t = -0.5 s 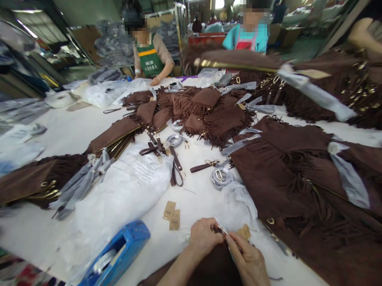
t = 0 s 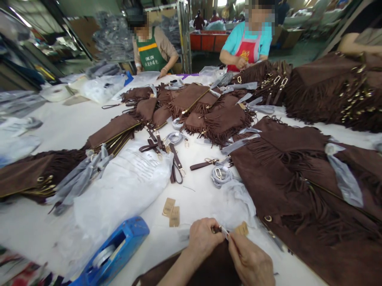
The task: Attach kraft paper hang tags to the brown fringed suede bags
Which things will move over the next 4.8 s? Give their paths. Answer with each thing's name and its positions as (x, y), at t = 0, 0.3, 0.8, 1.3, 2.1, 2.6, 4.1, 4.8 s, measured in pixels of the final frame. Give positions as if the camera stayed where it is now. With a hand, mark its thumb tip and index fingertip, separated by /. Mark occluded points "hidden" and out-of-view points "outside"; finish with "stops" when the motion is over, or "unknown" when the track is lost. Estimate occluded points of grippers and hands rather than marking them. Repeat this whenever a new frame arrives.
brown fringed suede bag: (209, 272) (210, 273) (209, 272) (210, 273) (209, 273) (209, 274) (206, 271) (182, 275)
kraft paper hang tag: (241, 230) (241, 231) (241, 231) hidden hidden hidden (241, 244) (222, 245)
left hand: (220, 234)/(221, 232) (221, 234)/(222, 234) (218, 230)/(222, 232) (207, 216)/(210, 223) (222, 225)/(219, 229) (225, 228)/(223, 227) (211, 217)/(207, 221) (219, 277)/(235, 273)
right hand: (230, 240)/(227, 240) (230, 238)/(228, 244) (229, 242)/(226, 245) (231, 231)/(226, 226) (219, 215)/(219, 222) (222, 216)/(220, 212) (246, 251)/(247, 248) (226, 252)/(226, 252)

